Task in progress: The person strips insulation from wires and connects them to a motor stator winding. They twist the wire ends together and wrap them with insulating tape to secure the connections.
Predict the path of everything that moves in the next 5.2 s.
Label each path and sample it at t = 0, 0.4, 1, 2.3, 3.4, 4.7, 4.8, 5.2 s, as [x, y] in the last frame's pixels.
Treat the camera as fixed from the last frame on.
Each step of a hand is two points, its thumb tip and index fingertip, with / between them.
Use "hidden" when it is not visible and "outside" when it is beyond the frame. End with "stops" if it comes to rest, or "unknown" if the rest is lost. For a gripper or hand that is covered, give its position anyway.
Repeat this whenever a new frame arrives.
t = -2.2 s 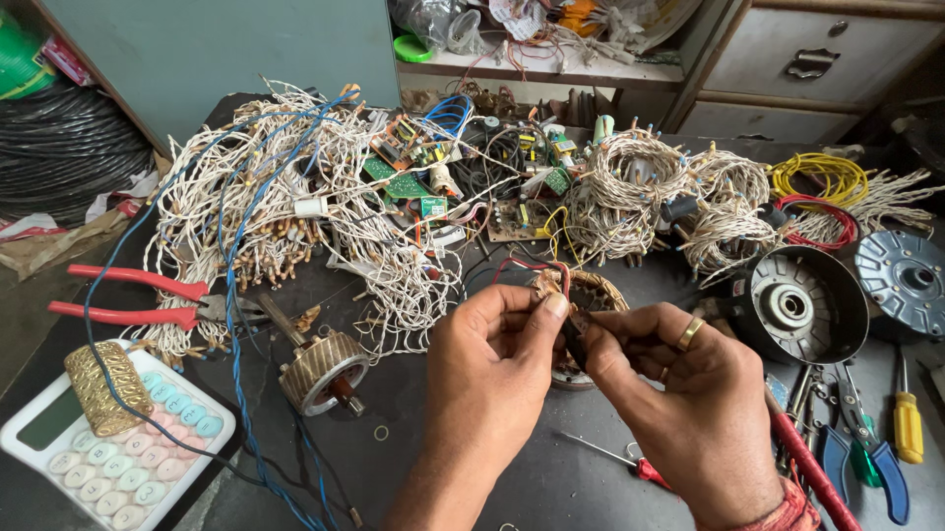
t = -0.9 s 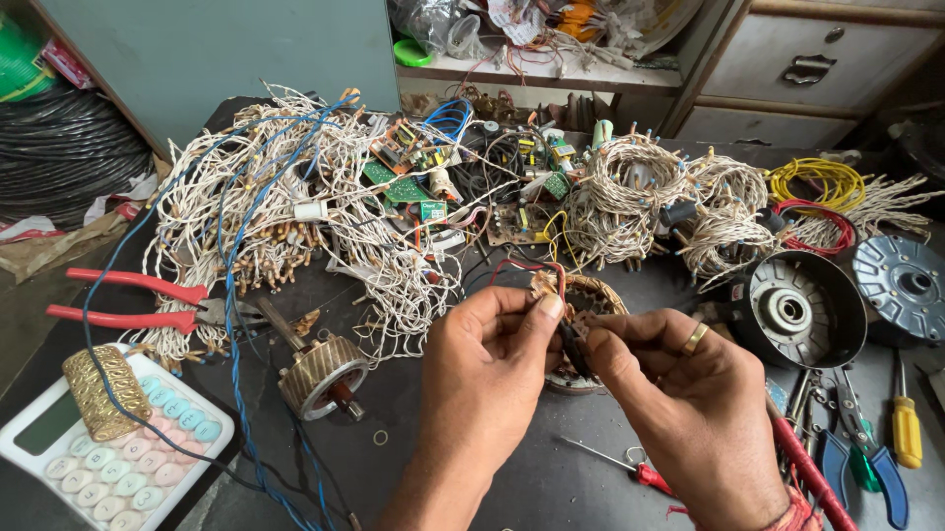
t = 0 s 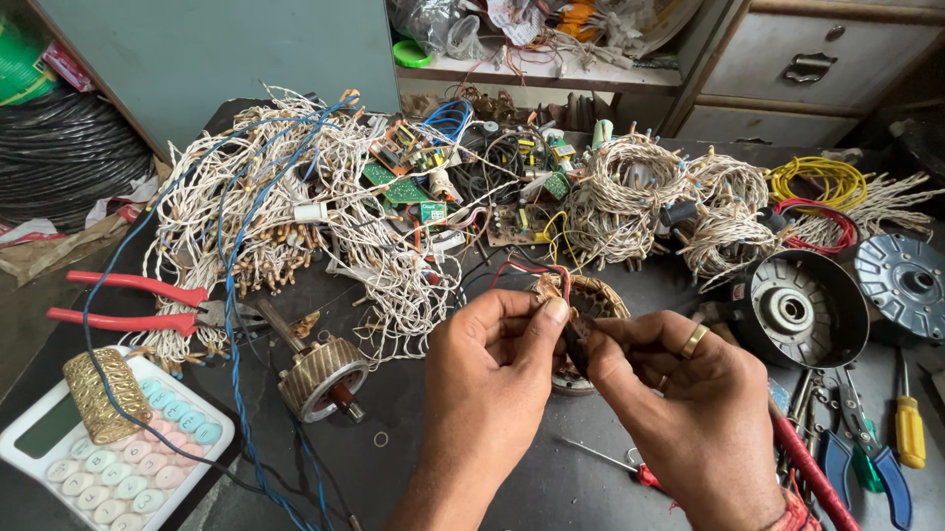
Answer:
steel razor blade: [582, 329] [582, 337] [588, 348] hidden [660, 435] stops
bundle of stator lead wires: [567, 298] [569, 300] [561, 299] [587, 309] [589, 311] [583, 310] [587, 313] [590, 315]
piece of old brown insulating tape: [546, 291] [548, 293] [541, 291] [568, 308] stops
left hand: [560, 305]/[561, 318] [562, 306]/[563, 321] [555, 306]/[556, 320] [579, 325]/[569, 334] [578, 329]/[571, 332] [577, 328]/[565, 336] [577, 333]/[568, 343] [579, 334]/[579, 345]
right hand: [601, 348]/[598, 340] [597, 361]/[597, 348] [612, 357]/[608, 349] [590, 367]/[594, 351] [603, 342]/[586, 356] [593, 367]/[593, 350] [580, 362]/[584, 345] [603, 350]/[593, 360]

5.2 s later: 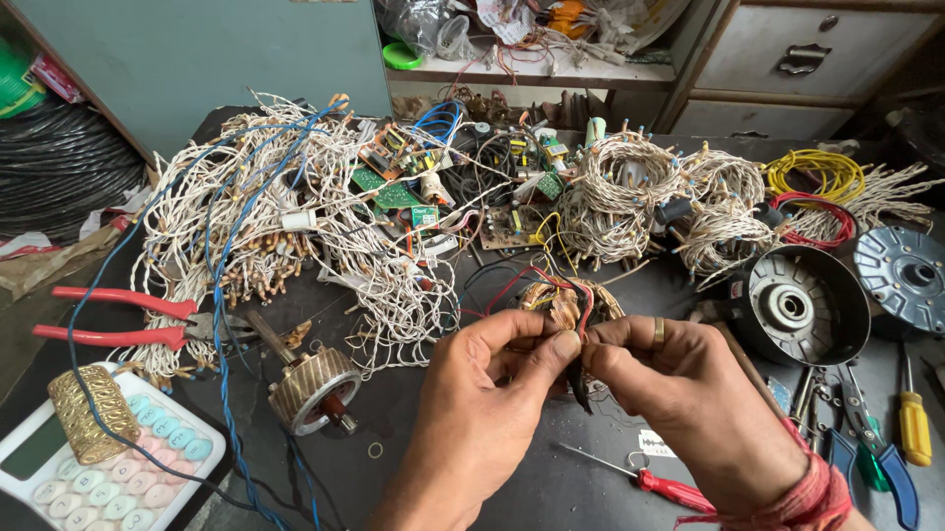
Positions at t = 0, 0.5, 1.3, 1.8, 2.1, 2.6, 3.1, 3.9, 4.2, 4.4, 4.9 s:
bundle of stator lead wires: [583, 320] [568, 314] [579, 316] [570, 315] [573, 314] [572, 313] stops
piece of old brown insulating tape: [564, 311] [549, 303] [561, 310] [554, 306] [561, 310] [560, 304] [548, 300] stops
left hand: [571, 340]/[572, 351] [557, 331]/[565, 339] [564, 341]/[560, 342] [570, 344]/[567, 346] [565, 348]/[564, 340] [565, 347]/[567, 337] [559, 340]/[551, 330] [560, 325]/[580, 315] [554, 323]/[568, 318] [556, 318]/[565, 315] [564, 320]/[572, 320]
right hand: [598, 355]/[589, 365] [597, 367]/[587, 368] [581, 372]/[582, 361] [586, 362]/[585, 354] [592, 354]/[581, 355] [589, 336]/[576, 339] [588, 342]/[582, 319] [583, 353]/[571, 330] [588, 360]/[573, 341] stops

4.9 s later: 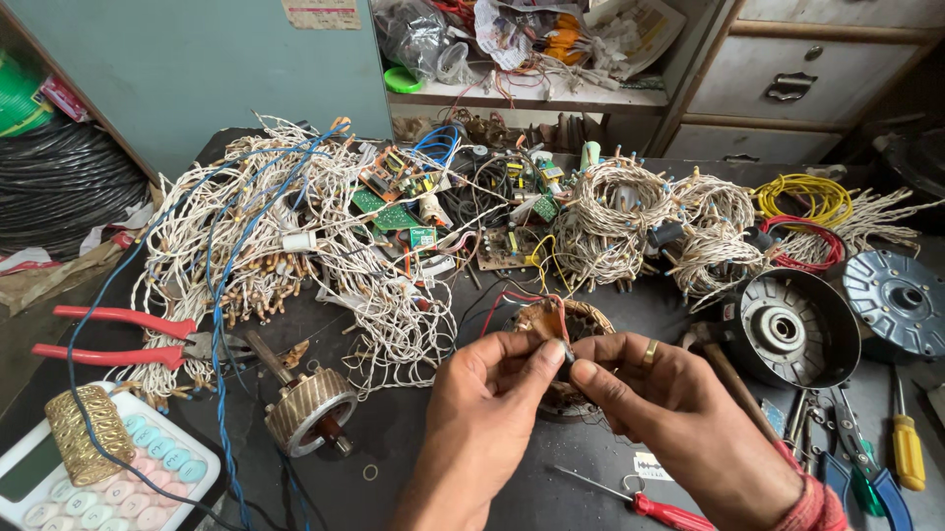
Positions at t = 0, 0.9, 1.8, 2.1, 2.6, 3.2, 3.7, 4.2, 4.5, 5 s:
bundle of stator lead wires: [564, 330] [553, 333] [537, 335] [550, 333] [568, 320] [569, 320] [568, 322] [558, 331] [570, 328] [550, 323]
piece of old brown insulating tape: [548, 323] [534, 339] [520, 338] [532, 329] [552, 321] [553, 319] [554, 320] [556, 328] [570, 337] [632, 303]
left hand: [561, 342]/[568, 342] [561, 348]/[551, 366] [557, 352]/[537, 345] [565, 353]/[531, 339] [536, 354]/[555, 334] [559, 358]/[563, 337] [553, 359]/[552, 350] [555, 359]/[556, 339] [567, 362]/[570, 351] [552, 350]/[552, 339]
right hand: [584, 378]/[571, 367] [578, 386]/[560, 371] [578, 397]/[576, 374] [584, 396]/[583, 373] [594, 372]/[574, 371] [596, 365]/[578, 392] [589, 383]/[574, 368] [575, 391]/[571, 337] [601, 362]/[586, 349] [671, 326]/[649, 319]

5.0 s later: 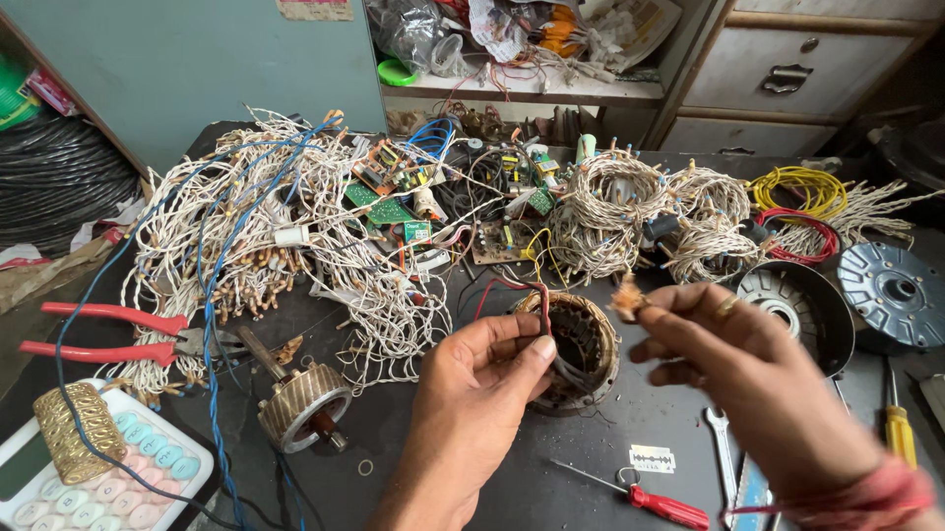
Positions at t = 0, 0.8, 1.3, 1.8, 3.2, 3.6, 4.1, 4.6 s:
piece of old brown insulating tape: [628, 299] [736, 468] hidden hidden hidden hidden hidden hidden
left hand: [546, 347]/[546, 336] [538, 342]/[545, 333] [539, 342]/[542, 325] [561, 360]/[549, 315] [563, 362]/[558, 313] [566, 364]/[561, 320] [567, 365]/[568, 321] [567, 370]/[573, 325]
right hand: [666, 322]/[645, 315] [721, 398]/[713, 386] [573, 400]/[566, 366] [582, 382]/[578, 355] [588, 375]/[576, 351] [604, 364]/[588, 345] [594, 374]/[588, 351] [588, 374]/[580, 347]

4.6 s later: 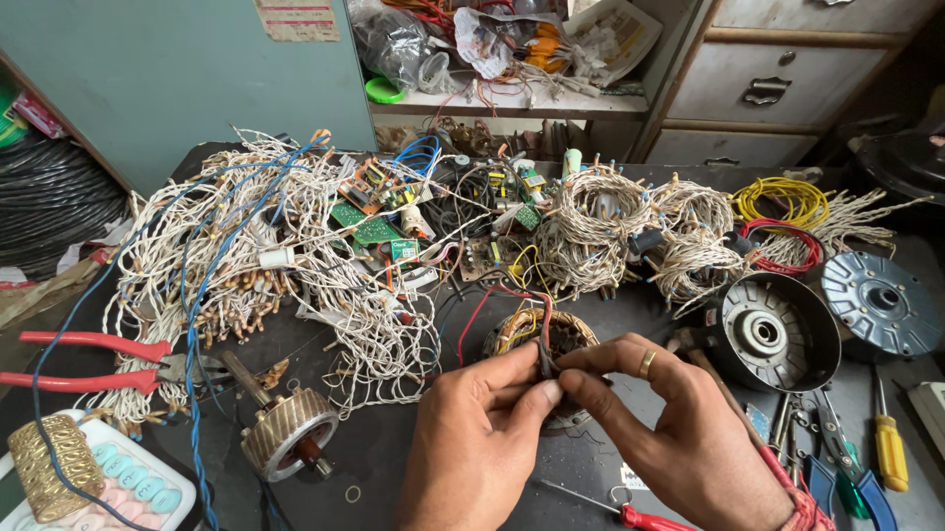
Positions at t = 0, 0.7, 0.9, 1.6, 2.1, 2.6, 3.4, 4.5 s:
bundle of stator lead wires: [545, 333] [554, 333] [555, 333] [558, 334] [564, 334] [571, 331] [549, 346] [548, 349]
left hand: [552, 389]/[558, 342] [556, 378]/[547, 340] [553, 381]/[544, 344] [551, 380]/[544, 337] [549, 382]/[547, 340] [553, 368]/[554, 332] [548, 366]/[546, 339] [544, 378]/[542, 353]

